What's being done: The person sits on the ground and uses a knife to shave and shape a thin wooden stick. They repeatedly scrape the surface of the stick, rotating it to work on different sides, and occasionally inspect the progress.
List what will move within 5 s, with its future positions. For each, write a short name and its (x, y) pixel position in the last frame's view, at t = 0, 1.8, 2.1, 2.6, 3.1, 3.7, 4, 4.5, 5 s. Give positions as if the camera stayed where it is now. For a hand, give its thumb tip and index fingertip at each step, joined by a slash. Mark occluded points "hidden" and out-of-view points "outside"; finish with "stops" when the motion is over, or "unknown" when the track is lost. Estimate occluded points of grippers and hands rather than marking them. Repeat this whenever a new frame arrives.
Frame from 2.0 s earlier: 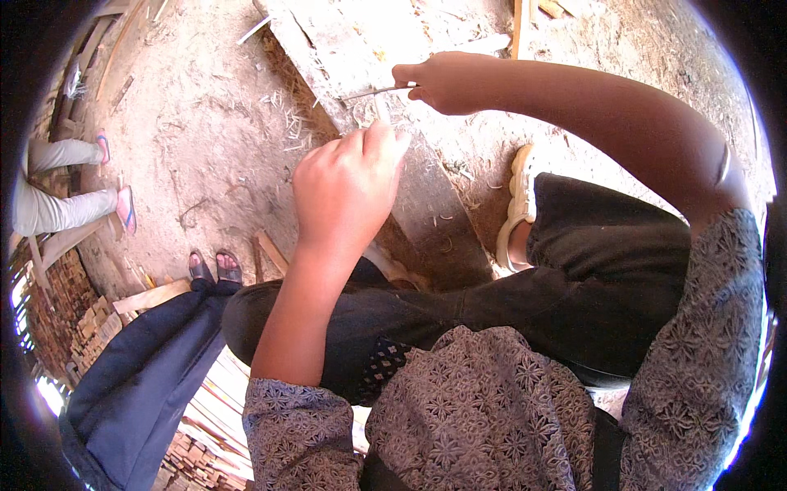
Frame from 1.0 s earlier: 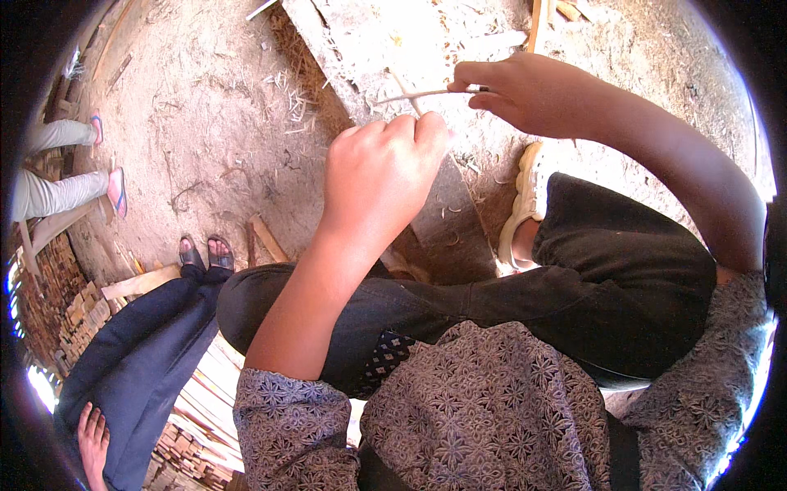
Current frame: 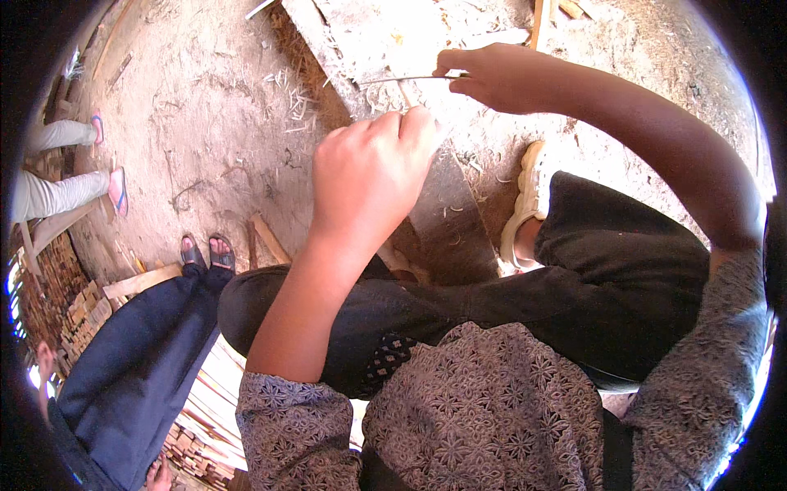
small knife: (421, 77) (429, 84) (410, 58) (415, 57) (415, 71) (411, 61) (444, 55) (493, 62) (450, 54)
thin pale wooden stick: (407, 101) (394, 99) (402, 79) (395, 80) (368, 88) (373, 81) (317, 76) (370, 87) (388, 170)
left hand: (431, 136)/(412, 133) (406, 131)/(399, 122) (411, 121)/(404, 108) (397, 107)/(379, 107) (348, 110)/(339, 101) (350, 96)/(341, 92) (284, 75)/(278, 70) (367, 92)/(368, 85) (408, 149)/(402, 151)
right hand: (452, 86)/(442, 73) (460, 93)/(447, 78) (442, 70)/(435, 57) (440, 71)/(434, 59) (443, 85)/(434, 71) (440, 81)/(431, 62) (472, 66)/(467, 52) (524, 81)/(517, 59) (480, 97)/(492, 77)

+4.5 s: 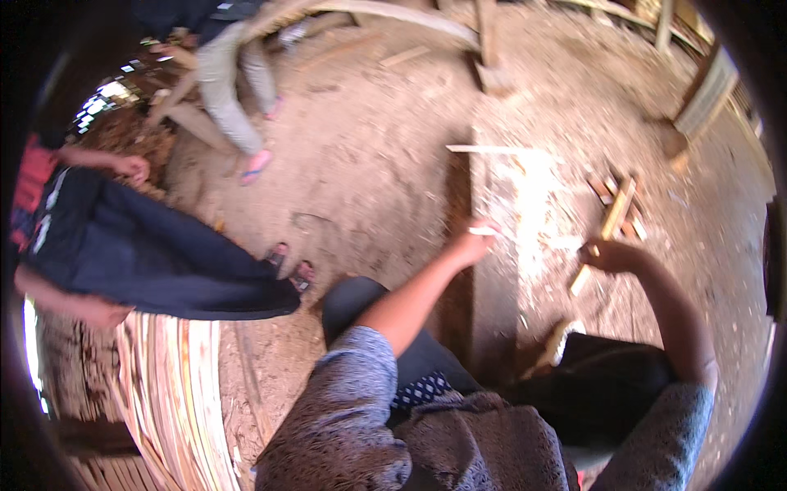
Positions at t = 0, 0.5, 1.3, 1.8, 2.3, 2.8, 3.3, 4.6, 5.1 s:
small knife: (572, 249) (553, 228) (563, 220) (559, 238) (555, 252) (560, 253) (556, 254) (502, 215) (535, 237)
thin pale wooden stick: (502, 234) (489, 282) (528, 254) (496, 224) (509, 229) (493, 220) (492, 222) (491, 221) (500, 219)
left hand: (499, 236)/(501, 233) (509, 273)/(502, 276) (502, 254)/(508, 247) (483, 217)/(484, 219) (500, 234)/(495, 232) (480, 214)/(474, 205) (473, 220)/(467, 219) (483, 223)/(476, 221) (484, 222)/(480, 217)
right hand: (584, 264)/(586, 253) (558, 258)/(568, 251) (566, 250)/(575, 244) (566, 253)/(569, 262) (566, 270)/(568, 273) (572, 268)/(569, 262) (571, 273)/(567, 263) (530, 246)/(518, 225) (552, 262)/(541, 246)

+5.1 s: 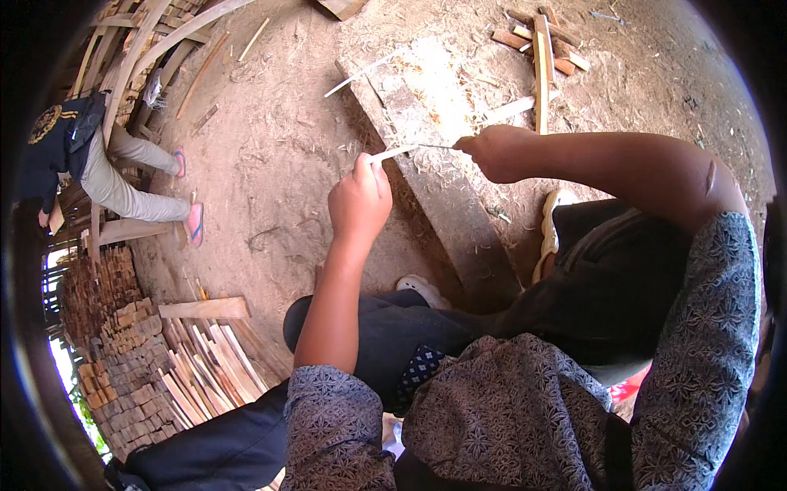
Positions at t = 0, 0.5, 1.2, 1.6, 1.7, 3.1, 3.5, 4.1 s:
small knife: (440, 146) (379, 160) (459, 132) (452, 130) (446, 119) (404, 121) (408, 115) (422, 138)
thin pale wooden stick: (389, 153) (382, 162) hidden hidden hidden (393, 177) (406, 183) (405, 181)
left hand: (374, 169)/(368, 165) (378, 174)/(372, 171) (405, 158)/(398, 168) (389, 147)/(378, 148) (389, 166)/(384, 167) (385, 199)/(379, 210) (406, 199)/(406, 217) (408, 200)/(422, 217)
right hand: (475, 161)/(454, 149) (441, 175)/(418, 160) (490, 140)/(483, 137) (480, 134)/(463, 125) (477, 129)/(461, 119) (442, 132)/(421, 122) (438, 125)/(425, 116) (444, 149)/(437, 139)

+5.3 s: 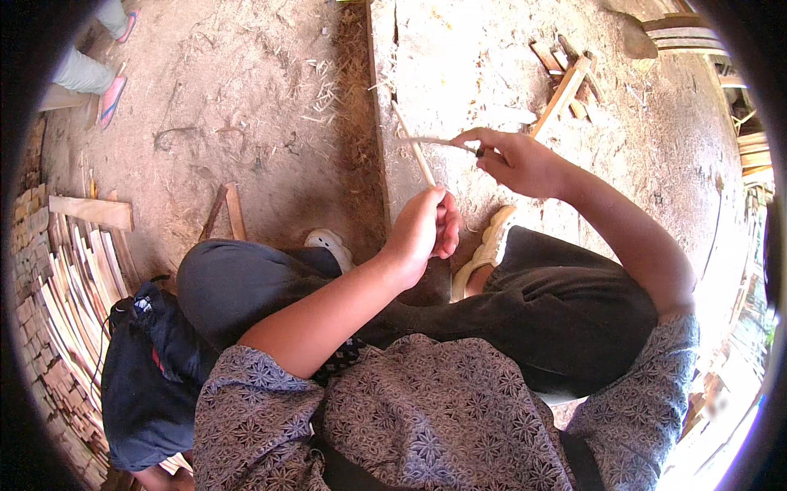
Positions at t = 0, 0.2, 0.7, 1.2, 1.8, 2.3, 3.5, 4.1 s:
small knife: (445, 142) (454, 164) (439, 139) (449, 174) (447, 146) (450, 163) (452, 167) (410, 119)
left hand: (439, 188)/(449, 210) (442, 184)/(447, 211) (452, 185)/(457, 216) (438, 185)/(440, 222) (452, 175)/(453, 216) (449, 172)/(452, 210) (442, 177)/(444, 191) (444, 176)/(448, 194)
right hand: (482, 160)/(461, 142) (497, 176)/(477, 164) (474, 148)/(470, 142) (488, 181)/(482, 171) (474, 160)/(469, 147) (487, 173)/(482, 164) (490, 181)/(474, 168) (438, 134)/(433, 122)

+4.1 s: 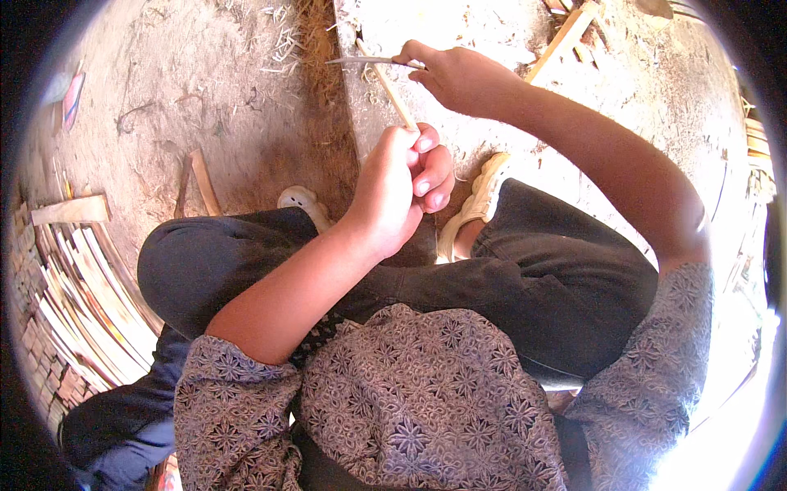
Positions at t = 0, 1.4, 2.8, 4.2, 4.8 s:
small knife: (375, 60) (393, 78) (408, 84) (417, 77) (406, 65)
thin pale wooden stick: (396, 99) (384, 92) (373, 85) (377, 89) (374, 82)
left hand: (416, 129)/(421, 152) (419, 135)/(421, 156) (387, 110)/(392, 149) (395, 114)/(399, 151) (394, 110)/(402, 147)
right hand: (412, 76)/(404, 62) (434, 100)/(425, 81) (470, 114)/(432, 82) (449, 90)/(447, 80) (437, 78)/(434, 70)

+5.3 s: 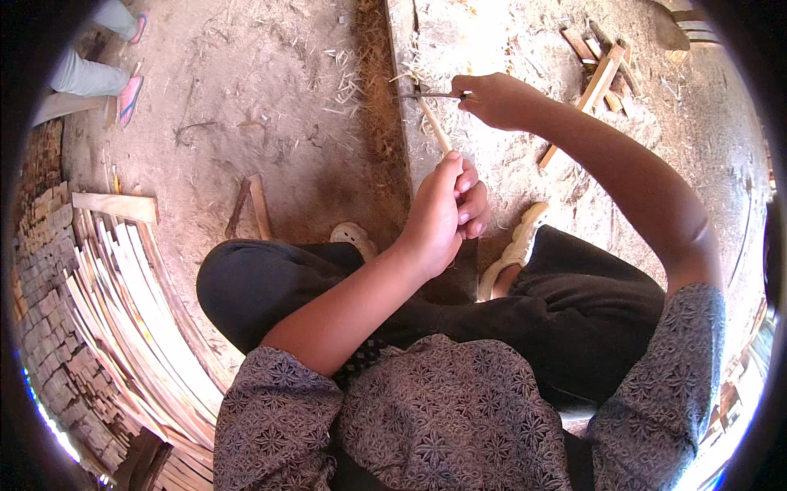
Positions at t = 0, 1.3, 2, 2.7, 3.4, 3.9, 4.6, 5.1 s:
small knife: (439, 95) (455, 122) (447, 119) (425, 102) (438, 116) (448, 111) (441, 120) (461, 132)
left hand: (455, 151)/(462, 190) (460, 158)/(461, 197) (455, 155)/(457, 196) (456, 155)/(455, 196) (453, 165)/(450, 201) (458, 161)/(454, 199) (462, 170)/(458, 211) (449, 165)/(448, 206)
right hand: (458, 104)/(459, 95) (493, 136)/(486, 127) (482, 135)/(482, 124) (457, 118)/(456, 107) (472, 131)/(472, 120) (478, 125)/(476, 116) (477, 134)/(477, 125) (499, 145)/(498, 135)

